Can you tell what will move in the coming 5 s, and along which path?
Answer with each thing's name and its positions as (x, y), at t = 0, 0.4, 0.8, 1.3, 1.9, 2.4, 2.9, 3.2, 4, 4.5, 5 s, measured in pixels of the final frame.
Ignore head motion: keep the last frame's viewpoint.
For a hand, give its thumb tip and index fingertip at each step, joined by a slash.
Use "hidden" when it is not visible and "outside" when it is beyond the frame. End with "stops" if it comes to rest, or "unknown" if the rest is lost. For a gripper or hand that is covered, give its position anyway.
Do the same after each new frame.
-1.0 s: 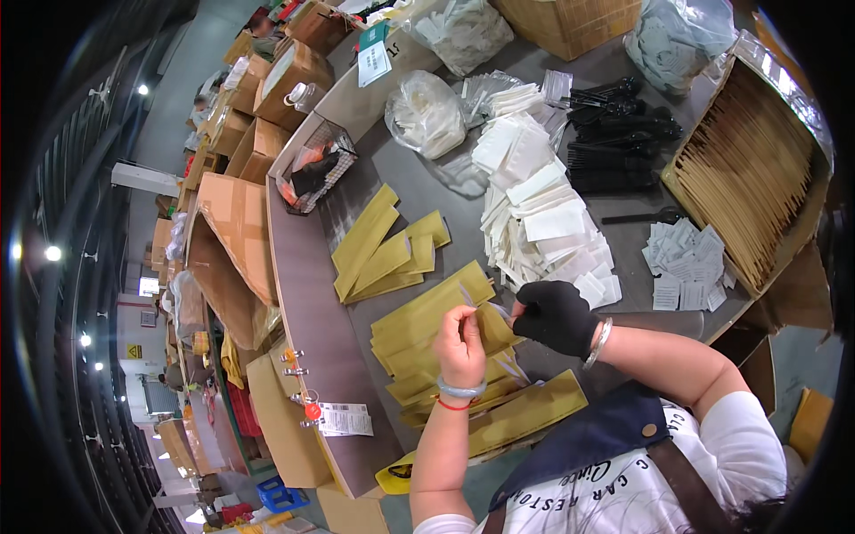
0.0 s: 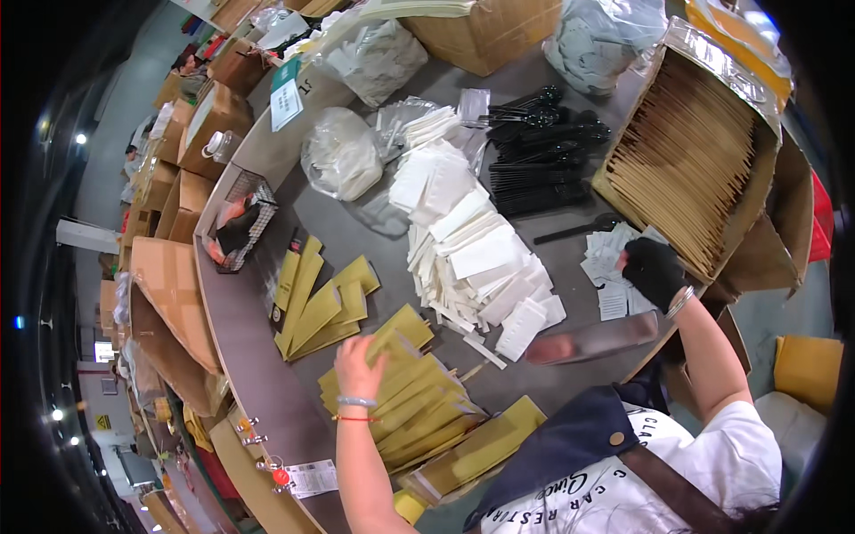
olive paper sleeve: hidden (390, 343) (392, 339) (436, 352) (482, 361) (484, 359) (486, 362) (486, 361) (489, 356) (473, 352) (481, 357)
small white printed sachet: hidden hidden (623, 279) (570, 295) (539, 320) (538, 323) (528, 325) (526, 322) (512, 309) (516, 315) (525, 329)
left hand: (380, 353)/(371, 337) (376, 350)/(370, 346) (416, 363)/(381, 321) (445, 374)/(406, 327) (495, 381)/(455, 336) (497, 377)/(451, 336) (500, 374)/(452, 337) (499, 375)/(451, 338) (507, 370)/(455, 330) (493, 361)/(431, 325) (500, 361)/(443, 326)
right hand: (620, 269)/(624, 258) (620, 306)/(623, 289) (617, 282)/(623, 278) (586, 292)/(587, 293) (564, 315)/(565, 311) (556, 324)/(560, 323) (549, 330)/(557, 327) (543, 329)/(545, 323) (541, 308)/(555, 303) (566, 312)/(564, 300) (547, 323)/(556, 314)

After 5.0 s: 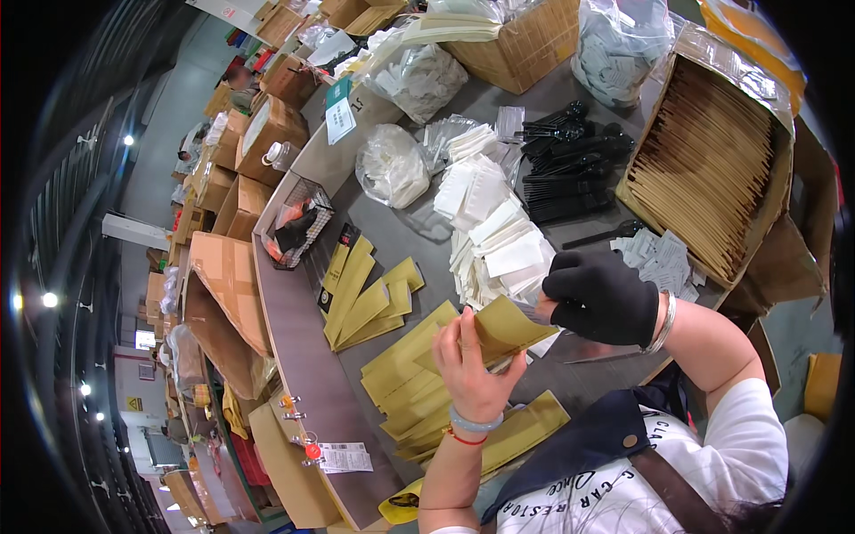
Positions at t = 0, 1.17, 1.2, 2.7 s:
olive paper sleeve: (494, 334) (344, 290) stops
olive paper sleeve: (407, 350) (407, 350) (409, 349) (339, 292)
left hand: (519, 348)/(468, 310) (418, 346)/(405, 329) (422, 348)/(410, 332) (429, 340)/(429, 338)
right hand: (553, 308)/(560, 300) (586, 288)/(581, 267) (585, 291)/(581, 271) (483, 339)/(489, 323)

